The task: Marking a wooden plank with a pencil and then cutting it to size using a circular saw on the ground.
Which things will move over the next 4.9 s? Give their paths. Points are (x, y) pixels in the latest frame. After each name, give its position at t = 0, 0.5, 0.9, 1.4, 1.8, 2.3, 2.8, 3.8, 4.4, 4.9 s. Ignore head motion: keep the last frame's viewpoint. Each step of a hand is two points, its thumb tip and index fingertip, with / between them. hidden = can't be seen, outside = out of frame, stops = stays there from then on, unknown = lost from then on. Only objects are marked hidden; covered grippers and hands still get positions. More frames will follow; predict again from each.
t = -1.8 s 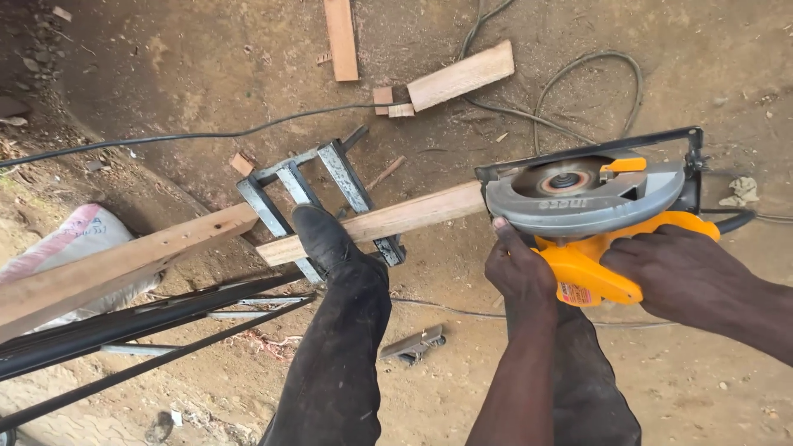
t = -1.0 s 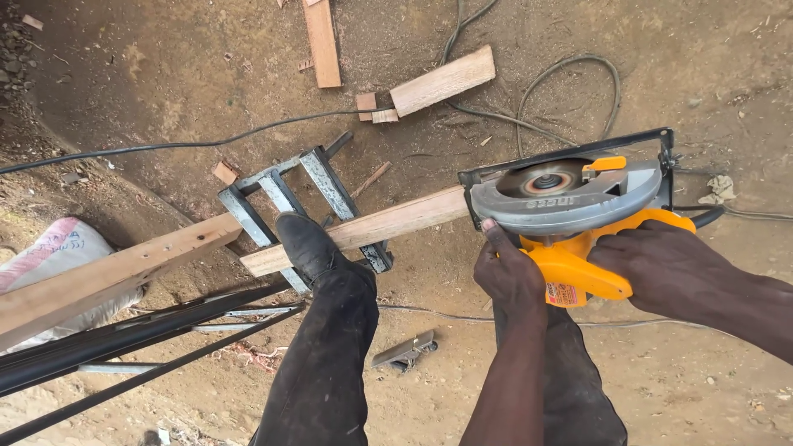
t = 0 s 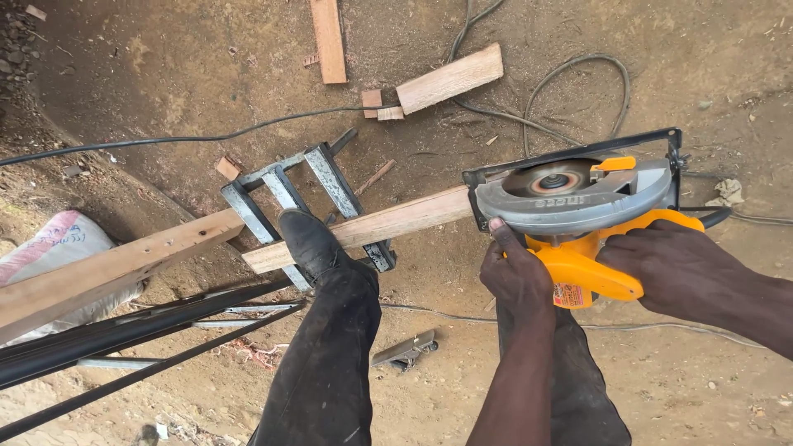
orange and grey circular saw: (577, 212) (576, 211) (576, 210) (577, 207) (575, 209) (573, 209) (569, 211) (560, 214) (555, 215) (551, 216)
left hand: (493, 221)/(530, 244) (491, 222)/(530, 247) (493, 221)/(531, 241) (500, 217)/(532, 233) (496, 219)/(531, 236) (497, 220)/(530, 233) (493, 221)/(524, 227) (482, 223)/(519, 240) (477, 227)/(514, 244) (473, 228)/(510, 242)
right hand: (645, 282)/(618, 279) (649, 283)/(617, 277) (650, 283)/(616, 273) (648, 275)/(619, 267) (653, 279)/(620, 269) (648, 274)/(614, 268) (638, 278)/(611, 274) (632, 280)/(597, 271) (628, 279)/(590, 274) (624, 281)/(589, 273)

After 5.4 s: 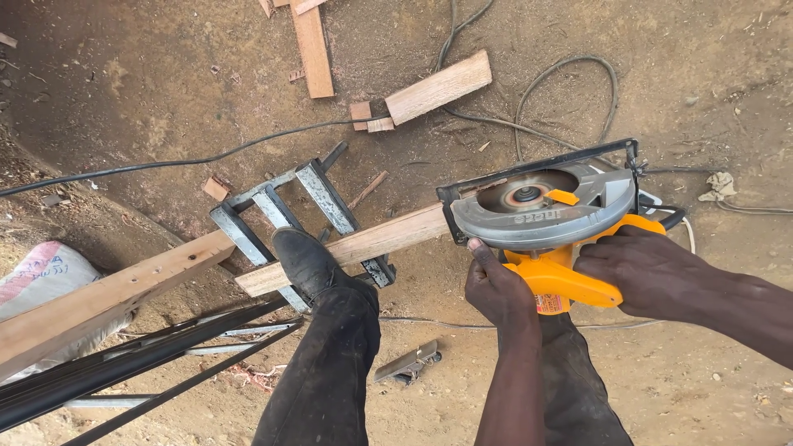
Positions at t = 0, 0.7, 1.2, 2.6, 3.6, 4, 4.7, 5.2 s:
orange and grey circular saw: (549, 225) (553, 222) (567, 219) (558, 219) (546, 223) stops
left hand: (471, 243)/(510, 250) (477, 241)/(514, 246) (488, 236)/(521, 239) (483, 239)/(523, 250) (472, 243)/(512, 251) stops
right hand: (628, 289)/(592, 283) (629, 286)/(600, 283) (651, 282)/(622, 277) (647, 286)/(610, 281) (630, 289)/(596, 283) (623, 288)/(589, 282) (609, 279)/(593, 281) (603, 281)/(584, 281)

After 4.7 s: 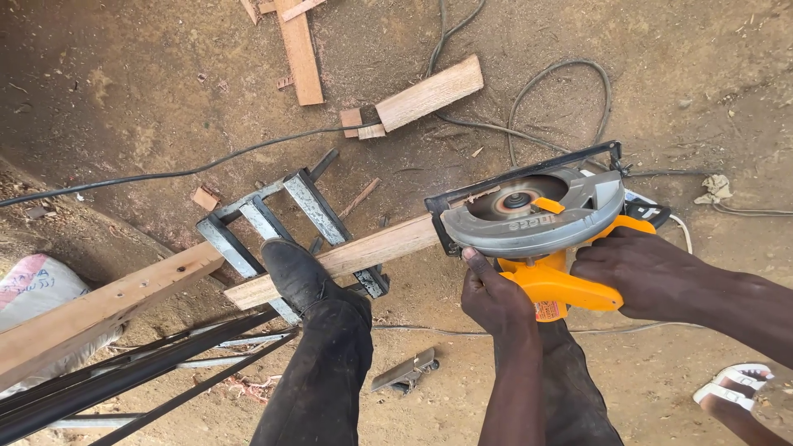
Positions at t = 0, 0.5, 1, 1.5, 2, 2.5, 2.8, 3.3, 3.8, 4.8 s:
left hand: (465, 254)/(505, 263) (463, 253)/(504, 261) (466, 250)/(507, 264) (464, 254)/(506, 265) (469, 257)/(510, 265) (469, 255)/(510, 271) (461, 257)/(500, 263) (456, 258)/(496, 265) (459, 256)/(493, 253) (457, 256)/(496, 264)
right hand: (607, 288)/(590, 290) (601, 290)/(581, 290) (604, 284)/(580, 283) (621, 298)/(592, 293) (637, 305)/(601, 296) (640, 304)/(602, 292) (629, 305)/(593, 294) (622, 301)/(588, 294) (600, 291)/(585, 294) (597, 283)/(577, 289)

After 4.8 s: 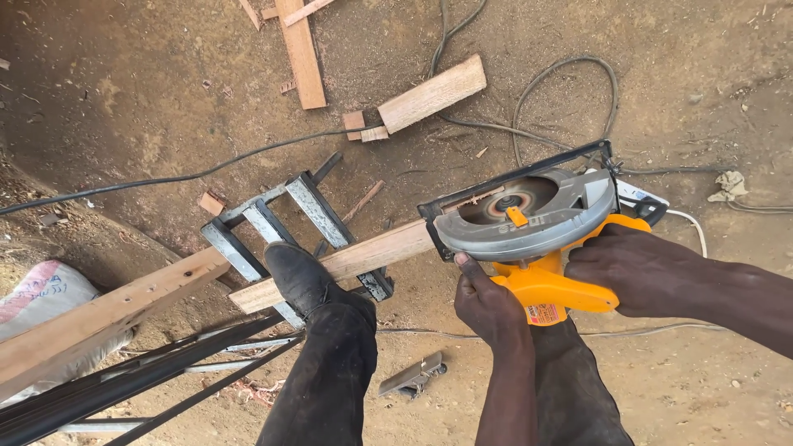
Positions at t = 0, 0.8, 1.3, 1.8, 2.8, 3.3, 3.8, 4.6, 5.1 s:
orange and grey circular saw: (532, 233) (521, 239) (519, 236) (513, 240) (504, 242) (514, 241) (604, 242) (654, 284) (614, 328)
left hand: (458, 258)/(499, 266) (447, 264)/(487, 278) (448, 263)/(487, 270) (439, 267)/(478, 272) (433, 270)/(467, 268) (440, 265)/(475, 270) (528, 247)/(555, 284) (531, 284)/(562, 310) (722, 288)/(574, 217)
right hand: (604, 285)/(584, 291) (589, 294)/(559, 296) (582, 287)/(568, 291) (577, 295)/(555, 297) (565, 300)/(551, 299) (603, 301)/(575, 295) unknown

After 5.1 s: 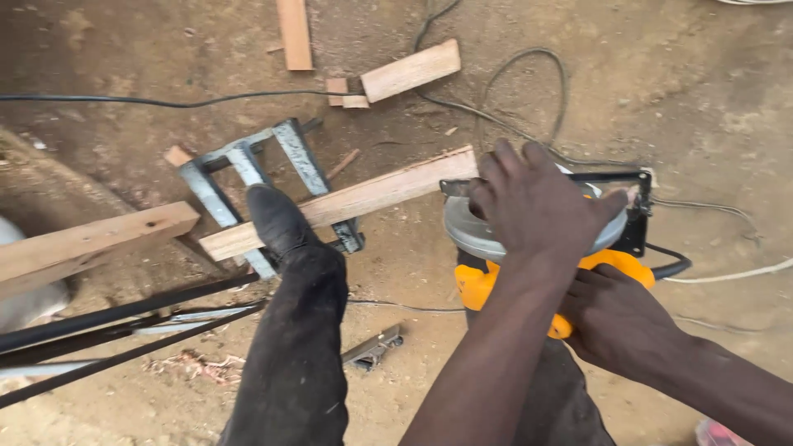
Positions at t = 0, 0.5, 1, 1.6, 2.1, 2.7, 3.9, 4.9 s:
orange and grey circular saw: (549, 244) (510, 259) (490, 245) (467, 220) (461, 215) (458, 215) stops
left hand: (621, 195)/(526, 151) (479, 249)/(433, 268) (440, 226)/(418, 273) (420, 200)/(407, 241) (413, 195)/(403, 235) (410, 194)/(398, 237) stops
right hand: (567, 324)/(554, 314) (538, 343)/(516, 320) (511, 314)/(497, 300) (499, 283)/(488, 278) (493, 279)/(484, 275) (491, 277)/(481, 272) stops

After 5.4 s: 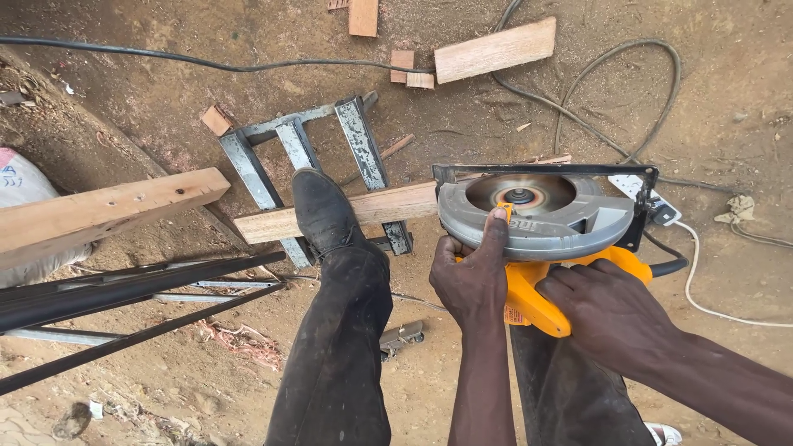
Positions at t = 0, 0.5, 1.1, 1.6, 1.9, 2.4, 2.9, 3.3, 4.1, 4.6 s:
orange and grey circular saw: (543, 239) (542, 238) (542, 239) (542, 237) (542, 235) (542, 236) (549, 235) (548, 233) (566, 230) (559, 229)
left hand: (498, 214)/(472, 264) (498, 213)/(472, 263) (497, 212)/(474, 263) (498, 211)/(474, 263) (498, 209)/(475, 262) (502, 209)/(482, 261) (515, 210)/(490, 265) (512, 208)/(489, 262) (529, 205)/(506, 259) (525, 205)/(504, 259)
right hand: (570, 316)/(554, 305) (569, 318)/(548, 300) (570, 313)/(549, 299) (564, 314)/(545, 295) (566, 314)/(548, 295) (569, 317)/(557, 297) (585, 311)/(573, 301) (587, 305)/(577, 301) (615, 303)/(597, 299) (610, 305)/(590, 299)

